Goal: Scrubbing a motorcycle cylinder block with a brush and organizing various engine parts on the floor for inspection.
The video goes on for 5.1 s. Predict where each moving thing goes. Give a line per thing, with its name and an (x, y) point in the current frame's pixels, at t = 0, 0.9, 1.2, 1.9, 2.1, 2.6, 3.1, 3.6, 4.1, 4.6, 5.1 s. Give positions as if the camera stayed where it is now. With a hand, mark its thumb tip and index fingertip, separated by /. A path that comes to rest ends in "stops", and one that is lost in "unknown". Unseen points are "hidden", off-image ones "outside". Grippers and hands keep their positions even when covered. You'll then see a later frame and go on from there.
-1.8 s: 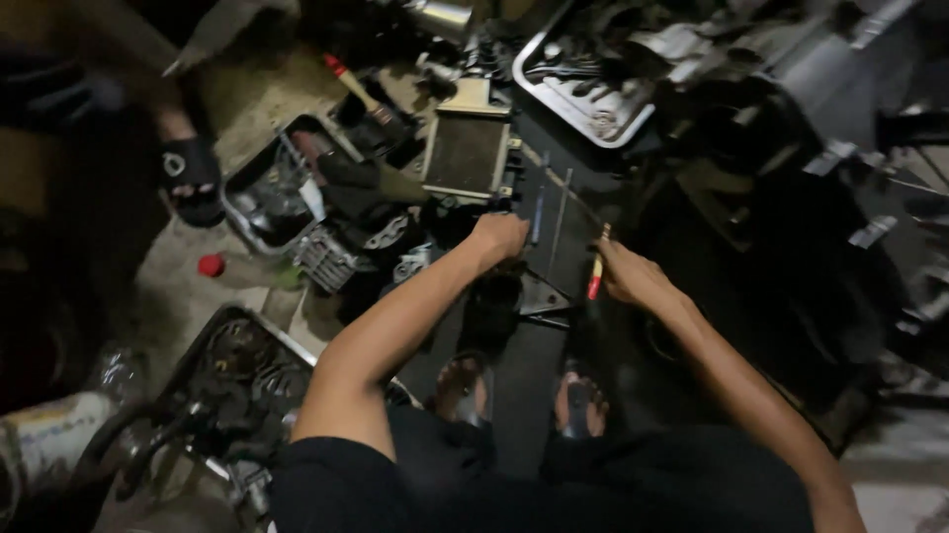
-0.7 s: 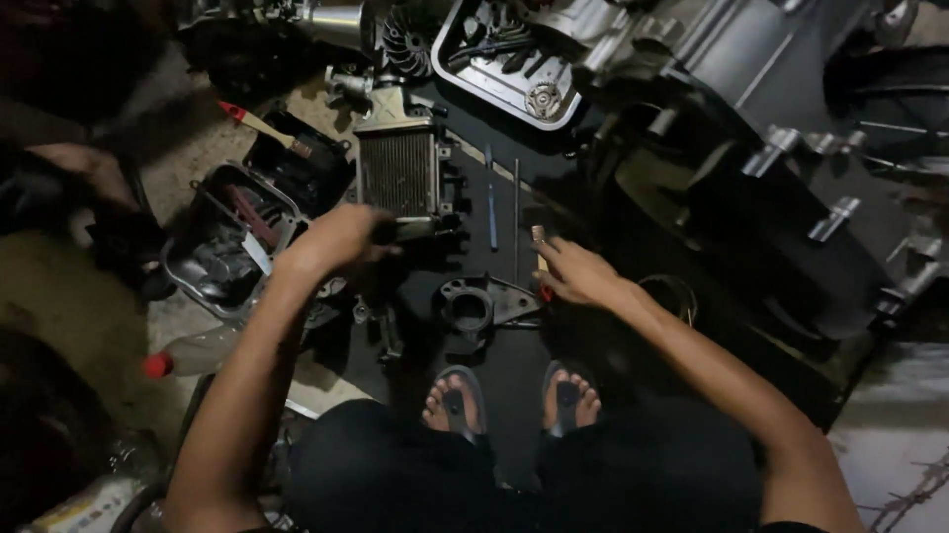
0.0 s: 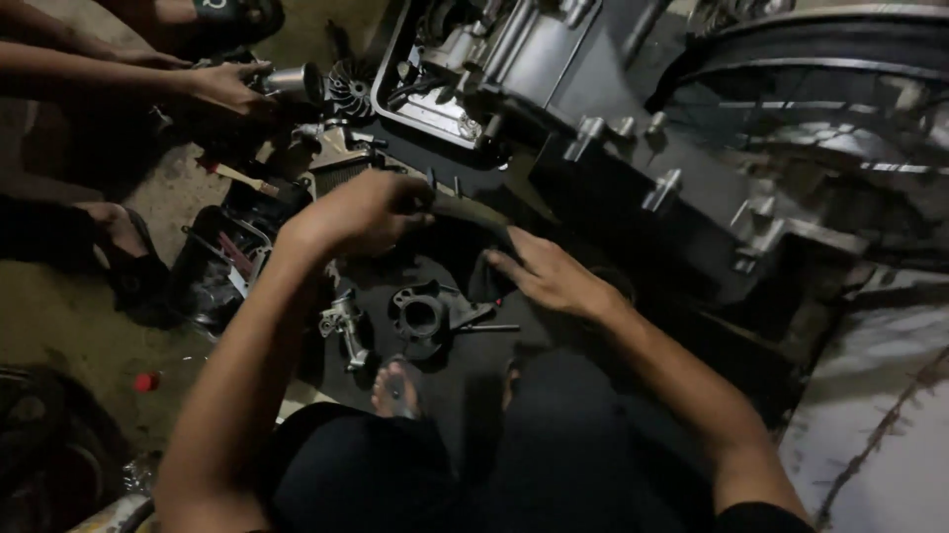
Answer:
dark olive cloth rag: (466, 230) (465, 142) (461, 154) (440, 169) (444, 170) (507, 218) (544, 224) (549, 227) (535, 201) (557, 194) (557, 185)
left hand: (426, 225)/(434, 208) (485, 170)/(481, 130) (495, 190)/(456, 168) (510, 209)/(505, 197) (523, 208)/(520, 197) (548, 222)/(548, 212) (581, 251)/(578, 247) (594, 241)/(577, 241) (568, 223)/(561, 223) (579, 205)/(552, 191) (554, 177)/(533, 171)
right hand: (493, 261)/(484, 240) (507, 196)/(510, 191) (483, 186)/(495, 189) (453, 210)/(459, 197) (465, 221)/(473, 201) (564, 269)/(571, 228) (644, 307)/(645, 274) (652, 310)/(651, 277) (641, 308)/(643, 278) (641, 253)/(639, 233) (603, 178)/(603, 167)

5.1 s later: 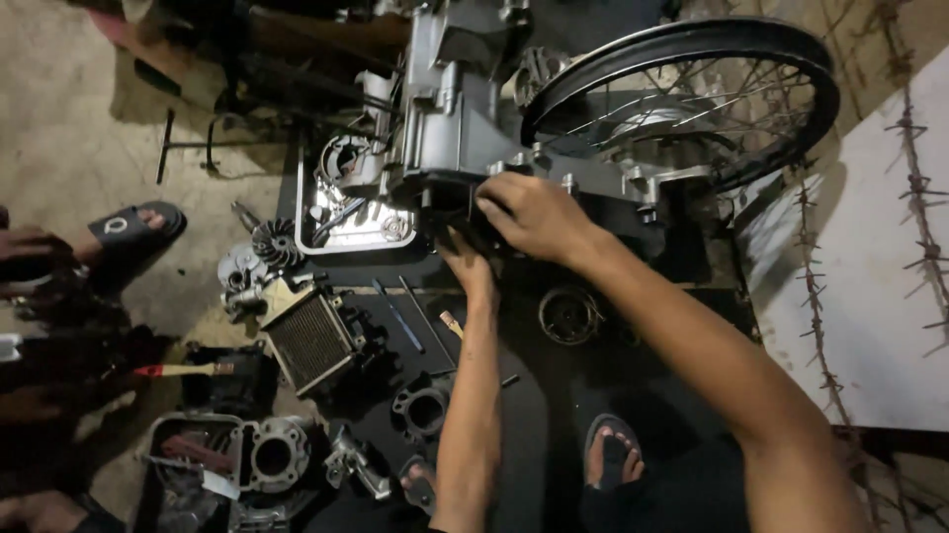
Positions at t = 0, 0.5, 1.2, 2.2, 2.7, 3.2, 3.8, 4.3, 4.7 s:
dark olive cloth rag: (457, 227) (456, 231) (468, 236) (487, 255) (524, 271) (489, 266) (460, 229) (463, 234) (462, 223)
left hand: (456, 222)/(438, 225) (460, 226)/(452, 228) (487, 243)/(467, 239) (519, 273)/(506, 256) (543, 282)/(532, 264) (507, 274)/(502, 271) (480, 244)/(480, 229) stops
right hand: (486, 205)/(483, 197) (493, 182)/(487, 174) (504, 162)/(504, 145) (499, 161)/(502, 149) (509, 163)/(504, 147) (513, 162)/(508, 147) (515, 167)/(509, 152) (522, 165)/(515, 151) (521, 164)/(517, 147)

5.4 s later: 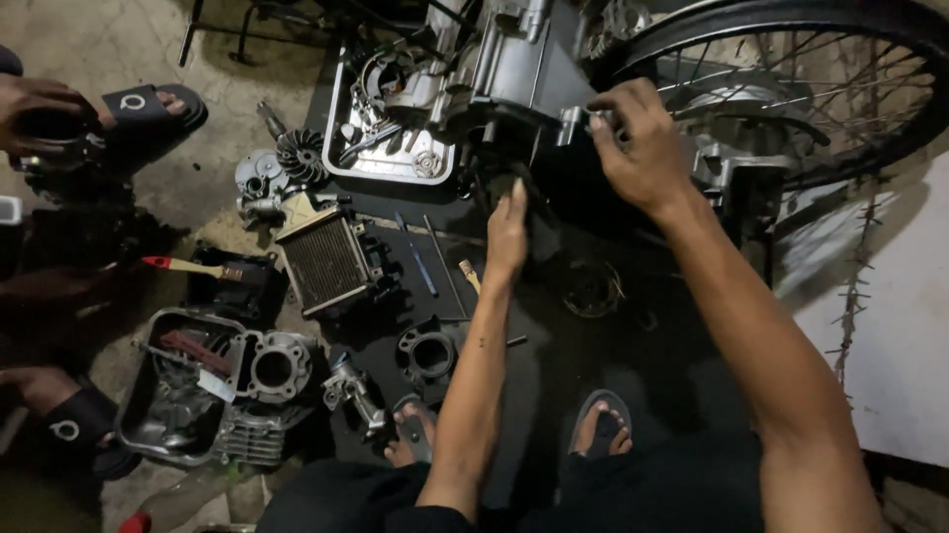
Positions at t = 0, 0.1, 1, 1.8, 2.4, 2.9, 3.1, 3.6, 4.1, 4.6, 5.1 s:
dark olive cloth rag: (506, 184) (508, 182) (496, 174) (474, 173) (461, 141) (432, 110) (452, 137) (442, 127) (440, 147) (471, 173) (507, 177)
left hand: (517, 194)/(527, 194) (525, 195)/(521, 208) (519, 202)/(508, 180) (473, 186)/(471, 182) (485, 169)/(489, 150) (456, 138)/(454, 116) (484, 162)/(483, 144) (480, 151)/(477, 135) (435, 158)/(435, 137) (452, 199)/(450, 164) (508, 210)/(511, 180)
right hand: (600, 124)/(594, 107) (603, 122)/(599, 106) (612, 121)/(609, 101) (605, 134)/(604, 121) (596, 141)/(597, 133) (594, 145)/(591, 137) (586, 145)/(584, 135) (592, 150)/(590, 139) (585, 149)/(581, 136) (556, 152)/(552, 143) (539, 198)/(531, 190)

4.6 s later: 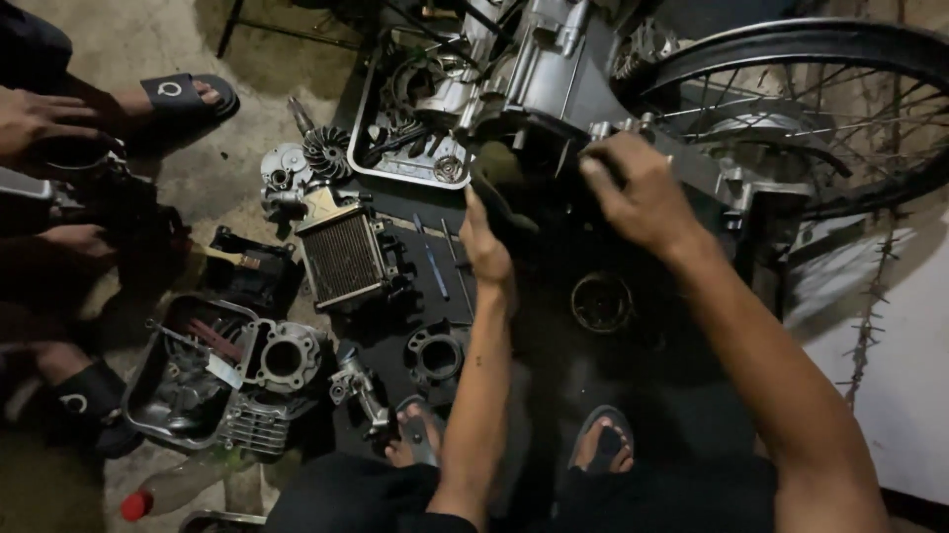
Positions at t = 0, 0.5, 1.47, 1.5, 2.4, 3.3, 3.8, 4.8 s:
dark olive cloth rag: (500, 184) (536, 190) (529, 152) (529, 153) (515, 140) (526, 159) (524, 136) (525, 147)
left hand: (480, 207)/(480, 174) (533, 222)/(538, 193) (514, 139)/(527, 157) (513, 139)/(527, 157) (524, 146)/(512, 156) (504, 127)/(512, 140) (519, 140)/(514, 150) (510, 139)/(521, 144)
right hand: (587, 169)/(583, 160) (565, 213)/(557, 204) (566, 193)/(558, 175) (567, 192)/(559, 174) (565, 192)/(558, 177) (570, 192)/(561, 181) (577, 200)/(571, 186) (572, 210)/(569, 199)

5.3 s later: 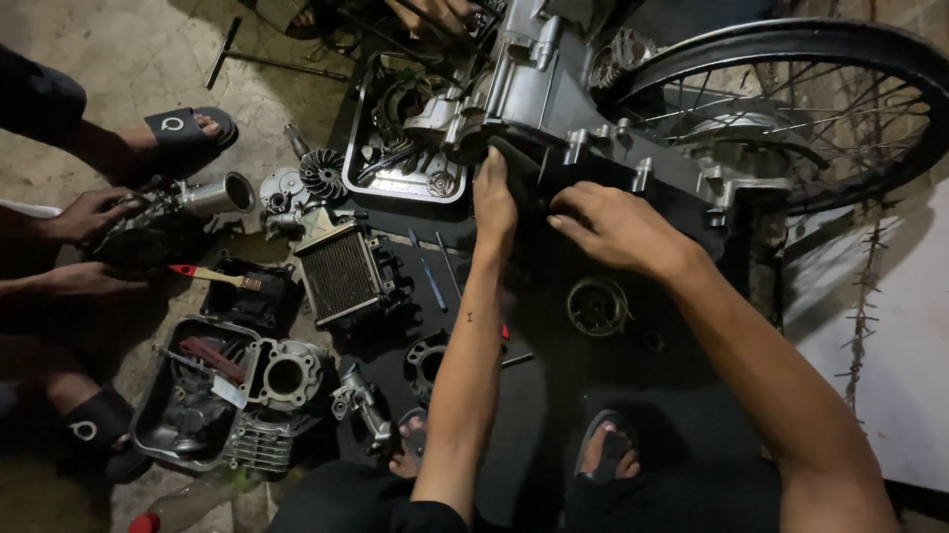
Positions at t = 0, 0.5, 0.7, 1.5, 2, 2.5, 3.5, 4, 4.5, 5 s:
dark olive cloth rag: (512, 163) (511, 163) (511, 161) (512, 159) (516, 158) (509, 156) (514, 157) (514, 169) (522, 207) (533, 184)
left hand: (493, 154)/(510, 152) (500, 153)/(514, 164) (494, 156)/(513, 162) (496, 156)/(511, 159) (506, 152)/(515, 158) (490, 159)/(494, 153) (495, 148)/(502, 153) (499, 163)/(508, 153) (511, 198)/(524, 191) (527, 205)/(503, 175)
right hand: (558, 221)/(558, 210) (558, 223)/(559, 210) (558, 225)/(560, 212) (559, 226)/(563, 213) (559, 228)/(566, 216) (561, 226)/(567, 212) (556, 234)/(563, 222) (559, 235)/(566, 220) (549, 246)/(541, 190) (588, 209)/(592, 195)

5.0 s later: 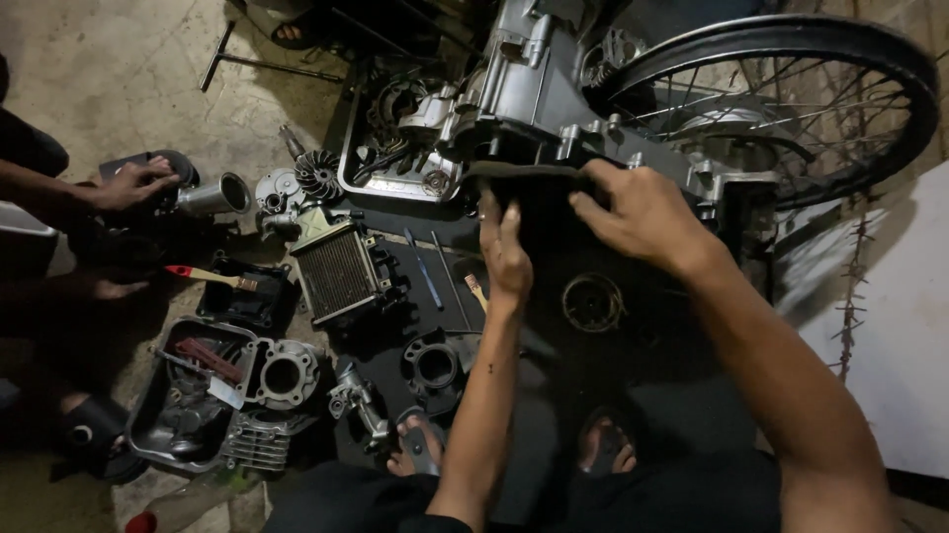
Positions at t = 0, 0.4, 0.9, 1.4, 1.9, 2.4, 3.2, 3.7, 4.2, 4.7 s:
dark olive cloth rag: (526, 181) (522, 165) (533, 174) (544, 181) (533, 173) (530, 172) (539, 177) (527, 181) (528, 174) (538, 164)
left hand: (521, 201)/(497, 172) (548, 189)/(530, 155) (560, 199)/(536, 166) (561, 204)/(528, 181) (575, 201)/(526, 174) (578, 202)/(528, 175) (572, 197)/(525, 183) (543, 195)/(510, 185) (572, 201)/(524, 183) (589, 197)/(550, 167)
right hand: (582, 205)/(585, 191) (582, 223)/(587, 210) (585, 195)/(582, 183) (594, 180)/(590, 154) (589, 187)/(586, 164) stops

